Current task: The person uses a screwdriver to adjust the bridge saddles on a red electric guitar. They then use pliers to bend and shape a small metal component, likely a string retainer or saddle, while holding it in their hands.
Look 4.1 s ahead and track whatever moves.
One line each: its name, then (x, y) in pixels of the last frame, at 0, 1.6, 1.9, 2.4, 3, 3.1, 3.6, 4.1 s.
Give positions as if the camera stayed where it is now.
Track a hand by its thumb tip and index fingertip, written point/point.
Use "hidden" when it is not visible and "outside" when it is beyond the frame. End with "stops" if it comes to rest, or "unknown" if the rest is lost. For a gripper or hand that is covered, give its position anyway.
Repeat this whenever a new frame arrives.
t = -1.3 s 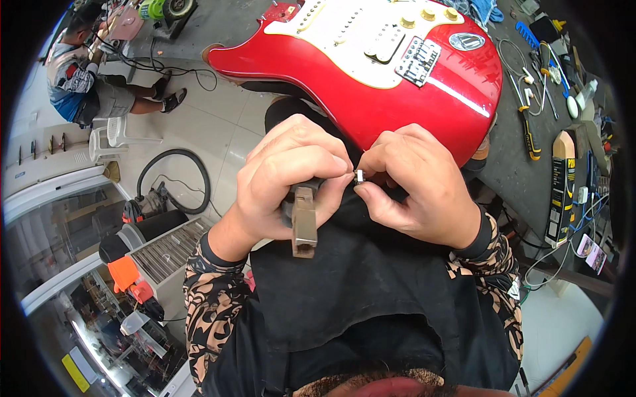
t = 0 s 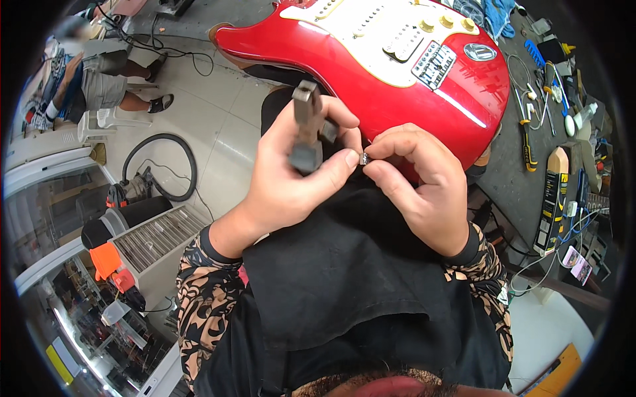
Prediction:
pliers with dark gray handles: (307, 131) (323, 146) (329, 144) (327, 145) (325, 145) (323, 147) (329, 153) (338, 153)
small metal bridge saddle: (363, 159) (375, 159) (379, 157) (378, 158) (370, 155) (368, 154) (371, 165) (375, 158)
left hand: (351, 158)/(345, 117) (306, 135)/(329, 113) (309, 137)/(336, 114) (308, 137)/(329, 115) (320, 145)/(332, 128) (321, 148)/(331, 132) (326, 151)/(334, 137) (339, 160)/(348, 131)
right hand: (370, 169)/(374, 150) (384, 154)/(393, 159) (386, 155)/(398, 159) (388, 156)/(390, 155) (379, 166)/(364, 137) (375, 165)/(360, 136) (378, 170)/(369, 156) (370, 173)/(376, 151)

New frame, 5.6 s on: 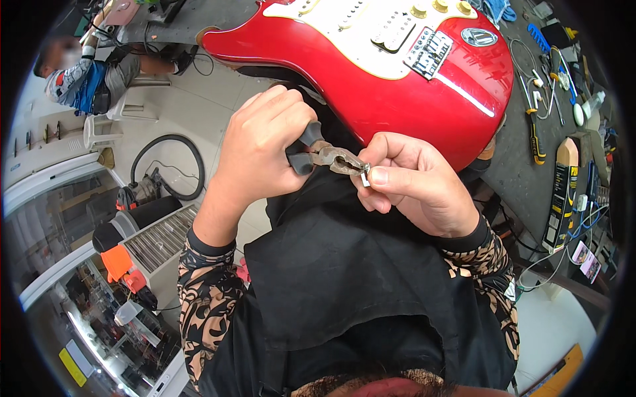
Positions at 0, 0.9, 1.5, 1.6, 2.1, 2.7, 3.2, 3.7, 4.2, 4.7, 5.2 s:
small metal bridge saddle: (365, 175) (362, 182) (359, 180) (359, 177) (357, 167) (342, 172) (357, 176) (352, 165) (359, 173) (365, 179) (360, 167)
left hand: (310, 138)/(305, 126) (302, 138)/(301, 122) (309, 135)/(295, 130) (310, 135)/(296, 131) (335, 147)/(317, 146) (342, 146)/(324, 141) (327, 124)/(313, 125) (342, 136)/(328, 136) (330, 126)/(317, 126) (332, 133)/(318, 129) (341, 137)/(326, 134)
right hand: (378, 171)/(360, 167) (373, 179)/(354, 172) (370, 174)/(352, 173) (371, 173)/(354, 171) (355, 181)/(363, 161) (342, 187)/(348, 167) (361, 177)/(354, 168) (354, 178)/(356, 160) (368, 175)/(359, 162) (376, 173)/(361, 169) (366, 175)/(366, 160)

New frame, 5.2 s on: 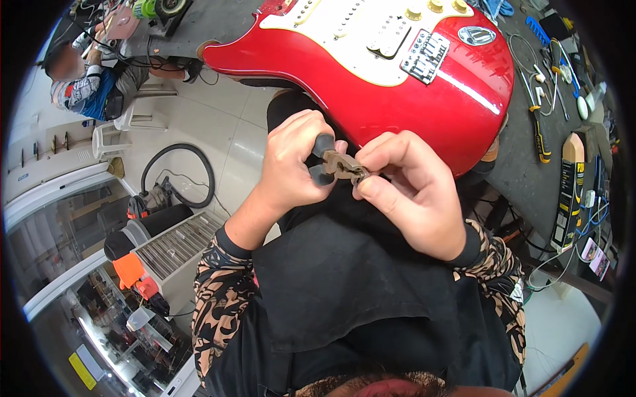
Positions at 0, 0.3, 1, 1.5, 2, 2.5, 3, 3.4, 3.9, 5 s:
pliers with dark gray handles: (330, 163) (330, 161) (331, 166) (333, 165) (344, 163) (346, 171) (339, 164) (338, 165) (338, 166) (336, 173)
small metal bridge saddle: (360, 177) (364, 182) (362, 185) (368, 193) (365, 176) (375, 195) (375, 189) (372, 190) (372, 187) (369, 200)
left hand: (343, 146)/(328, 143) (332, 140)/(317, 139) (342, 147)/(326, 144) (335, 144)/(324, 142) (350, 158)/(331, 156) (340, 154)/(325, 152) (334, 156)/(328, 145) (335, 157)/(328, 147) (344, 153)/(325, 151) (342, 158)/(325, 155)
right hand: (365, 184)/(366, 170) (375, 177)/(360, 175) (362, 192)/(367, 183) (370, 188)/(368, 209) (367, 185)/(373, 184) (374, 191)/(383, 210) (378, 180)/(387, 206) (374, 180)/(377, 211) (375, 179)/(376, 209) (372, 190)/(377, 216)

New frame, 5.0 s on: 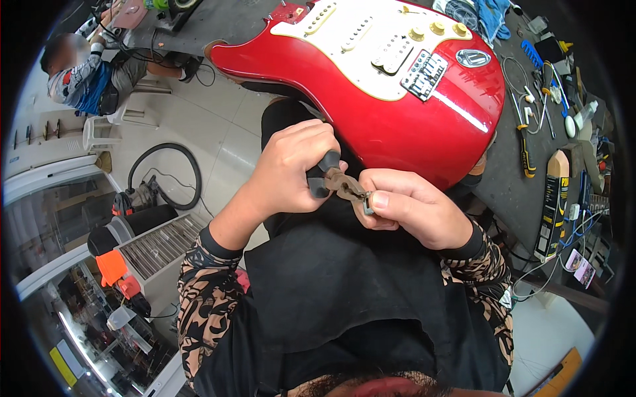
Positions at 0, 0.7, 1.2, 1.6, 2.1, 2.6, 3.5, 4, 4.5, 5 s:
pliers with dark gray handles: (333, 179) (332, 176) (289, 180) (294, 179) (294, 177) (293, 173) (330, 178) (338, 177) (342, 176) (346, 183)
small metal bridge saddle: (368, 203) (358, 185) (355, 182) (353, 186) (354, 184) (349, 183) (360, 183) (362, 178) (364, 169) (377, 177)
left hand: (338, 165)/(324, 161) (344, 173)/(326, 168) (341, 186)/(332, 167) (346, 189)/(344, 176) (344, 190)/(342, 179) (342, 189)/(339, 180) (347, 172)/(333, 161) (352, 185)/(345, 167) (359, 185)/(350, 174) (362, 192)/(354, 185)
right hand: (371, 193)/(374, 218) (357, 200)/(361, 189) (356, 200)/(368, 185) (361, 194)/(373, 181) (360, 190)/(368, 173) (354, 190)/(357, 166) (356, 193)/(357, 177) (358, 187)/(364, 169) (367, 176)/(369, 157) (385, 158)/(372, 175)

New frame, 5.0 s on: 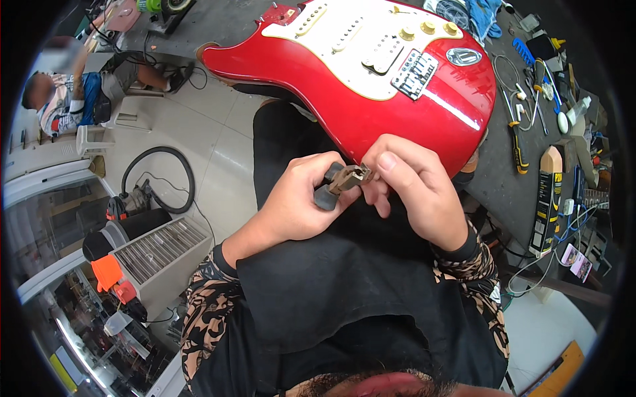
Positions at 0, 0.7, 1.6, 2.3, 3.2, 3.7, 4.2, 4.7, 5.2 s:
pliers with dark gray handles: (338, 183) (340, 181) (351, 199) (349, 201) (307, 214) (332, 181) (337, 181) (338, 182) (342, 188)
small metal bridge saddle: (369, 176) (367, 171) (375, 177) (372, 179) (378, 154) (377, 158) (372, 161) (375, 160) (374, 171)
left hand: (354, 192)/(346, 185) (355, 196)/(343, 191) (372, 230)/(349, 226) (368, 231)/(353, 224) (329, 230)/(340, 178) (336, 198)/(338, 169) (340, 200)/(337, 174) (346, 201)/(333, 187) (347, 207)/(338, 192)
right hand: (376, 157)/(363, 174) (370, 173)/(369, 172) (387, 177)/(381, 163) (370, 189)/(371, 174) (377, 158)/(365, 141) (383, 162)/(359, 141) (379, 165)/(359, 142) (380, 161)/(374, 148) (377, 171)/(367, 169)

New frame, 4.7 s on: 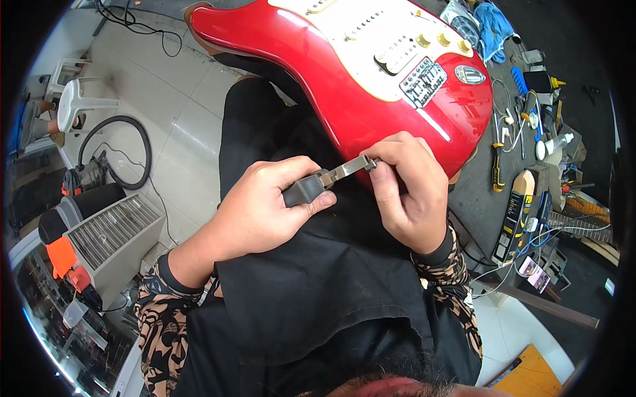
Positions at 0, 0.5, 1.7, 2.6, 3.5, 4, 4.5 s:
pliers with dark gray handles: (324, 180) (327, 186) (330, 191) (335, 191) (314, 244) (311, 245) (307, 238)
small metal bridge saddle: (372, 164) (370, 175) (377, 177) (383, 177) (354, 251) (351, 257) (344, 245)
left hand: (332, 201)/(317, 185) (330, 207)/(322, 190) (334, 217)/(323, 197) (340, 215)/(327, 202) (289, 243)/(301, 230) (290, 243)/(303, 232) (289, 240)/(298, 227)
right hand: (376, 164)/(373, 151) (373, 175)/(363, 171) (383, 184)/(379, 169) (384, 181)/(388, 175) (352, 259)/(368, 258) (356, 259)/(362, 269) (345, 252)/(356, 258)

